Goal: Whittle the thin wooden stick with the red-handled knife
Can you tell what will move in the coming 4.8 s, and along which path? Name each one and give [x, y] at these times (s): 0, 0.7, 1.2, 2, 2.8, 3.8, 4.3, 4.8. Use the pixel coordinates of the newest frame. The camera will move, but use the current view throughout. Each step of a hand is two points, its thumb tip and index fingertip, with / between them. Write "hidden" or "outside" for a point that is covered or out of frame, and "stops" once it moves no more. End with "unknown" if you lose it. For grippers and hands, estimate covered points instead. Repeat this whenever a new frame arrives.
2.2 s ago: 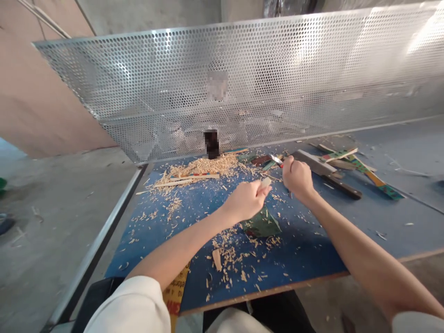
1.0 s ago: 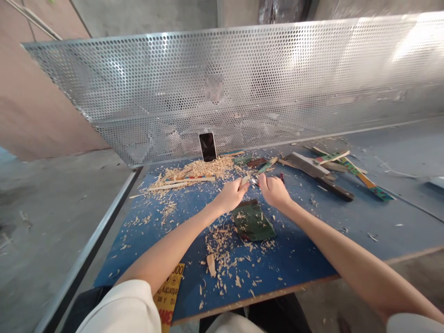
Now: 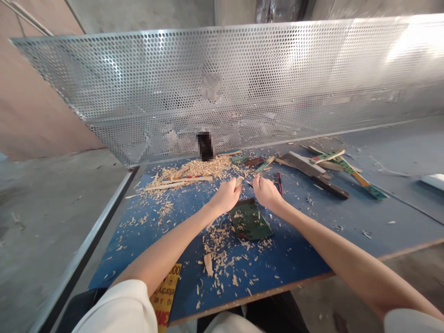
thin wooden stick: [237, 184] [237, 183] [237, 182] [223, 201] [226, 204] [226, 207] [227, 207] [241, 184]
left hand: [241, 185]/[239, 190] [239, 185]/[237, 187] [242, 183]/[237, 190] [244, 184]/[237, 189] [245, 183]/[239, 191] [245, 183]/[241, 190] [246, 183]/[240, 190] [251, 190]/[248, 194]

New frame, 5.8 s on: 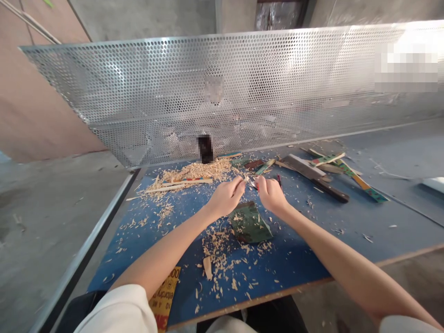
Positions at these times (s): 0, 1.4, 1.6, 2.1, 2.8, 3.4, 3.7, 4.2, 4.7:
red-handled knife: [257, 186] [257, 188] [258, 187] [257, 187] [255, 189] [254, 189] [254, 189] [253, 189] [272, 169]
left hand: [245, 183]/[243, 193] [247, 185]/[240, 195] [247, 185]/[239, 194] [247, 186]/[242, 195] [243, 187]/[241, 191] [245, 188]/[241, 196] [242, 189]/[239, 194] [243, 189]/[241, 196] [253, 189]/[250, 196]
right hand: [259, 181]/[255, 187] [258, 182]/[257, 191] [261, 180]/[258, 190] [259, 182]/[257, 191] [257, 183]/[254, 188] [256, 186]/[254, 187] [257, 185]/[255, 189] [257, 188]/[254, 187] [275, 168]/[274, 168]

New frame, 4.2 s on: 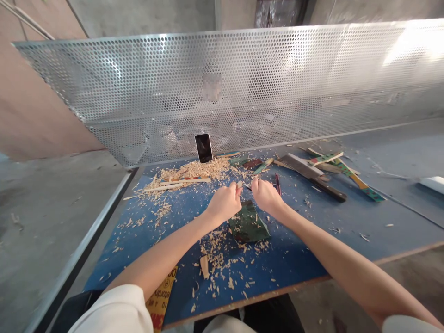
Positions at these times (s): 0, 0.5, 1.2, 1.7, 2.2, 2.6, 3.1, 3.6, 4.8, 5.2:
thin wooden stick: [239, 185] [248, 184] [237, 183] [238, 184] [240, 185] [240, 185] [239, 186] stops
red-handled knife: [251, 189] [270, 169] [254, 185] [252, 188] [254, 186] [255, 188] [253, 190] [252, 188] stops
left hand: [240, 189]/[239, 196] [251, 189]/[247, 196] [242, 188]/[235, 191] [242, 183]/[237, 194] [244, 188]/[238, 194] [244, 190]/[238, 194] [242, 191]/[239, 194] [242, 189]/[239, 195] [237, 192]/[236, 192] [237, 190]/[235, 189]
right hand: [255, 188]/[252, 187] [273, 168]/[272, 168] [256, 184]/[255, 184] [253, 179]/[253, 193] [255, 182]/[254, 190] [257, 183]/[254, 190] [256, 187]/[253, 186] stops

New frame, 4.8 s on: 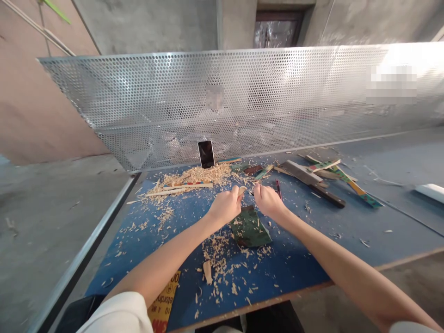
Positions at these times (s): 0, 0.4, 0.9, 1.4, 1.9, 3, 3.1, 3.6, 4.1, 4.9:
thin wooden stick: [241, 191] [239, 190] [239, 191] [239, 191] [239, 190] [238, 190] [238, 189] [239, 192] [229, 213] [232, 215]
left hand: [240, 196]/[238, 196] [240, 194]/[238, 193] [242, 191]/[239, 196] [243, 192]/[239, 196] [239, 192]/[238, 193] [241, 191]/[241, 195] [241, 191]/[240, 195] [245, 193]/[239, 201] [252, 190]/[246, 199] [252, 191]/[243, 194]

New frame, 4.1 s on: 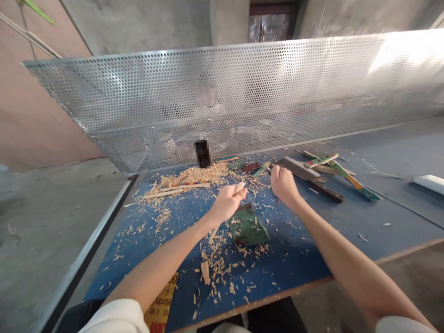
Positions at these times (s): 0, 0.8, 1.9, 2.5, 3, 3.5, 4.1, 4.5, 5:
thin wooden stick: [224, 213] [228, 215] [232, 227] [236, 194] [235, 192] [233, 189] [227, 185] [202, 206] [214, 190]
red-handled knife: [248, 191] [251, 190] hidden [248, 192] [246, 191] [244, 191] [244, 180] [234, 187] [235, 194]
left hand: [247, 189]/[241, 198] [248, 190]/[238, 193] [262, 206]/[250, 206] [241, 193]/[234, 199] [238, 192]/[233, 200] [233, 192]/[232, 194] [234, 183]/[229, 194] [219, 181]/[222, 189] [219, 187]/[219, 196]

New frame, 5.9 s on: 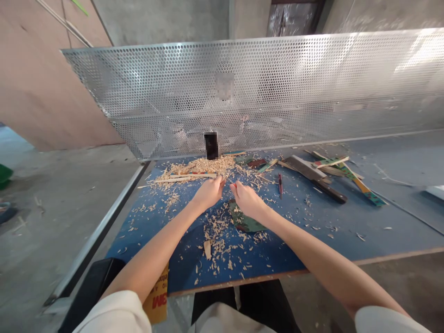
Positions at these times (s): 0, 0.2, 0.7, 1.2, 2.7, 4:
thin wooden stick: [220, 179] [220, 180] [221, 180] [220, 187] [222, 185] [202, 197]
red-handled knife: [234, 186] [232, 187] [231, 188] [228, 190] [227, 188] [267, 180]
left hand: [224, 182]/[223, 185] [224, 183]/[223, 185] [224, 187]/[222, 188] [223, 187]/[221, 190] [222, 186]/[222, 191] [229, 192]/[226, 194]
right hand: [232, 186]/[235, 191] [231, 186]/[234, 192] [232, 190]/[235, 191] [233, 199]/[232, 193] [231, 198]/[230, 193] [277, 175]/[270, 171]

